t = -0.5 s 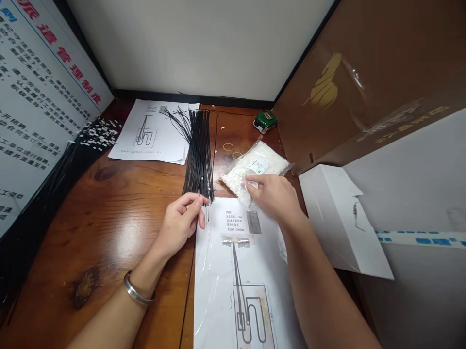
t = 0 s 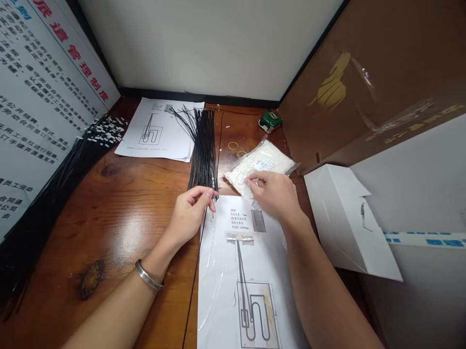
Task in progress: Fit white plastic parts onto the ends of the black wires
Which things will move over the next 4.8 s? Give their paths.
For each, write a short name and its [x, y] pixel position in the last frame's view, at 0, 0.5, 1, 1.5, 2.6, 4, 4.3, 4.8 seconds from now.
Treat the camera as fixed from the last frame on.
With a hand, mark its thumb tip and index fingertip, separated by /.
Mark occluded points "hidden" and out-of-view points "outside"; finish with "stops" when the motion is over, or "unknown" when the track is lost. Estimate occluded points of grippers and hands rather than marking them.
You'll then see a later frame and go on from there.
single black wire: [197, 267] [192, 261] [193, 263] [197, 252] [199, 238] [196, 240] [196, 239] [191, 240]
small white plastic connector: [247, 180] [255, 175] [218, 180] [215, 178] [214, 184] [216, 187] [223, 179] [223, 179]
left hand: [216, 191]/[217, 199] [217, 183]/[218, 186] [221, 190]/[216, 195] [220, 189]/[218, 194] [217, 186]/[215, 194] [217, 189]/[217, 200] [217, 189]/[223, 203] [223, 193]/[218, 200]
right hand: [250, 182]/[246, 184] [258, 177]/[254, 179] [220, 181]/[219, 180] [225, 178]/[225, 180] [217, 185]/[216, 185] [218, 189]/[216, 189] [224, 181]/[223, 185] [225, 180]/[223, 181]

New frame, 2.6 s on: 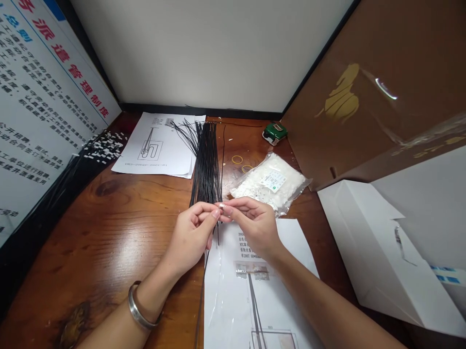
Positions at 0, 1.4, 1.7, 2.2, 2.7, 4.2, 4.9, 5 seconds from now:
single black wire: [205, 275] [200, 278] [201, 276] [195, 279] [184, 283] [197, 281] stops
small white plastic connector: [221, 206] [223, 208] [230, 200] stops
left hand: [225, 208]/[222, 217] [224, 211]/[224, 223] [224, 212]/[231, 228] [232, 217]/[226, 224] [231, 219]/[224, 222] [223, 210]/[228, 218] [229, 217]/[227, 224] [225, 216]/[226, 222]
right hand: [223, 207]/[223, 207] [226, 212]/[223, 212] [231, 202]/[230, 206] [233, 201]/[230, 201] stops

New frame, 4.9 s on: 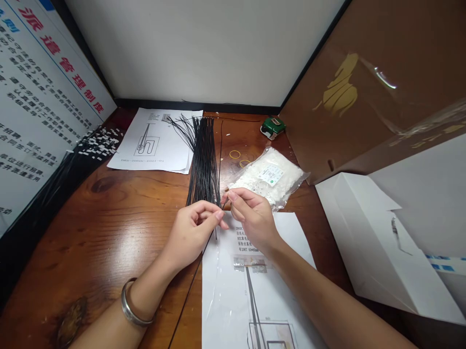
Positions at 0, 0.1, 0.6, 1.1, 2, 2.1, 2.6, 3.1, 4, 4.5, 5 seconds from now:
single black wire: [195, 274] [194, 274] [191, 275] [191, 276] [189, 275] [186, 277] [178, 279] [178, 279] [175, 281] stops
small white plastic connector: [227, 193] [227, 193] [226, 195] [224, 198] [217, 202] stops
left hand: [225, 211]/[224, 219] [222, 210]/[223, 217] [221, 207]/[225, 214] [220, 207]/[220, 215] [219, 204]/[220, 214] [221, 204]/[219, 213] [218, 204]/[217, 210] [217, 204]/[211, 218] stops
right hand: [230, 192]/[223, 200] [230, 193]/[223, 199] [226, 194]/[221, 200] [227, 197]/[221, 203] [220, 202]/[217, 207] [218, 202]/[217, 207] [221, 200]/[218, 199] [217, 205]/[219, 202] [223, 204]/[222, 205] stops

